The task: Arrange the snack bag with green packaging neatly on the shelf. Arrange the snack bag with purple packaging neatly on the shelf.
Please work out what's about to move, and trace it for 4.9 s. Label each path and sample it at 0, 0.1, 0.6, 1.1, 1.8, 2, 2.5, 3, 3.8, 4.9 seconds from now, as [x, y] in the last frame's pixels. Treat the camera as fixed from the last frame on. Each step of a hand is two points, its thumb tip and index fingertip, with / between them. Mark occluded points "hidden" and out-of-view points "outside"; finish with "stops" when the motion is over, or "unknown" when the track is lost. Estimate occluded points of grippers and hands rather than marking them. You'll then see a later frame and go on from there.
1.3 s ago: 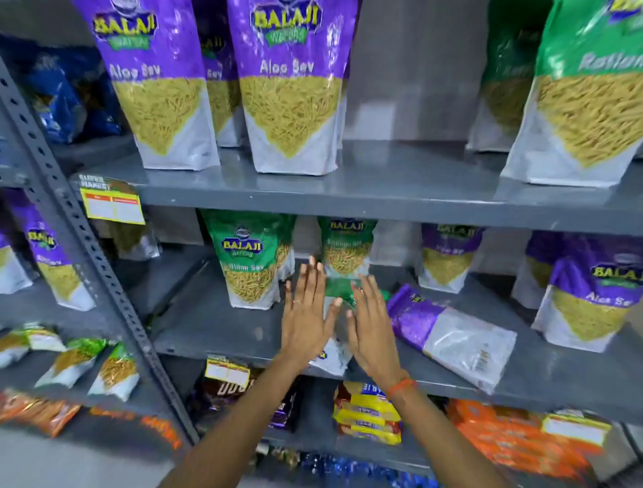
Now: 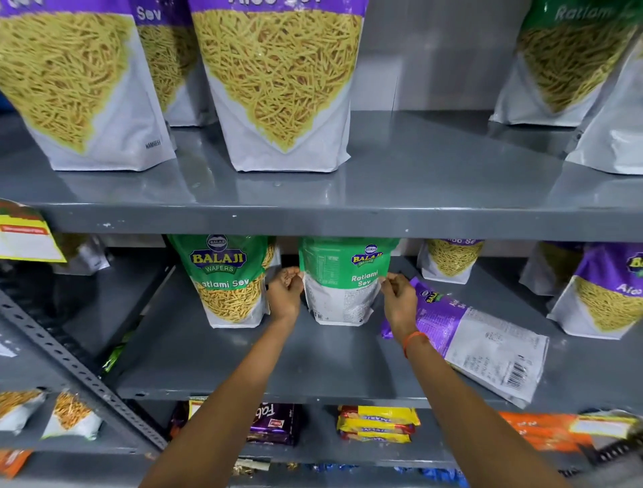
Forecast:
purple Balaji Aloo Sev bag: [470, 339] [470, 339] [470, 339] [470, 339] [458, 338] [466, 339] [485, 286] [482, 290] [469, 289] [480, 281]
left hand: [297, 280]/[294, 274] [307, 285]/[298, 274] [365, 327]/[321, 303] [328, 318]/[321, 304] [448, 348]/[452, 358] [450, 355]/[450, 350] [459, 277]/[474, 277] [505, 339]/[463, 300] [456, 322]/[442, 296] [615, 352]/[586, 331]
right hand: [383, 281]/[382, 280] [382, 283]/[380, 280] [383, 316]/[361, 301] [358, 325]/[367, 295] [474, 318]/[473, 319] [484, 310]/[491, 325] [516, 286]/[512, 284] [505, 333]/[494, 307] [481, 326]/[490, 296] outside

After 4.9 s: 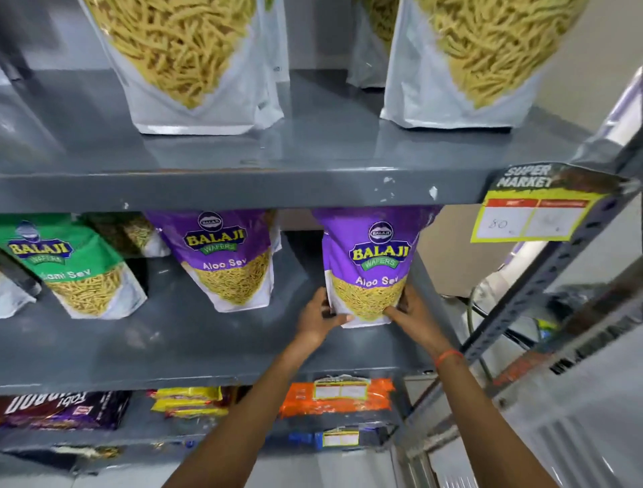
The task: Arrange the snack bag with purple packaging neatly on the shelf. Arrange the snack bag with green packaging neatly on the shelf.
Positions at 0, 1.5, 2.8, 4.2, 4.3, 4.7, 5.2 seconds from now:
green Balaji Ratlami Sev bag: [70, 266] [70, 266] [95, 261] [26, 312] stops
purple Balaji Aloo Sev bag: [223, 257] [245, 274] [293, 319] stops
purple Balaji Aloo Sev bag: [370, 266] [433, 307] [433, 307] hidden hidden hidden hidden
green Balaji Ratlami Sev bag: [10, 292] [10, 292] [10, 292] [10, 292] outside outside outside
left hand: [351, 320]/[338, 301] [213, 334]/[209, 320] [75, 321]/[59, 287] outside outside outside outside
right hand: [381, 309]/[386, 280] [251, 332]/[265, 310] [107, 308]/[139, 280] outside outside/[14, 280] outside outside

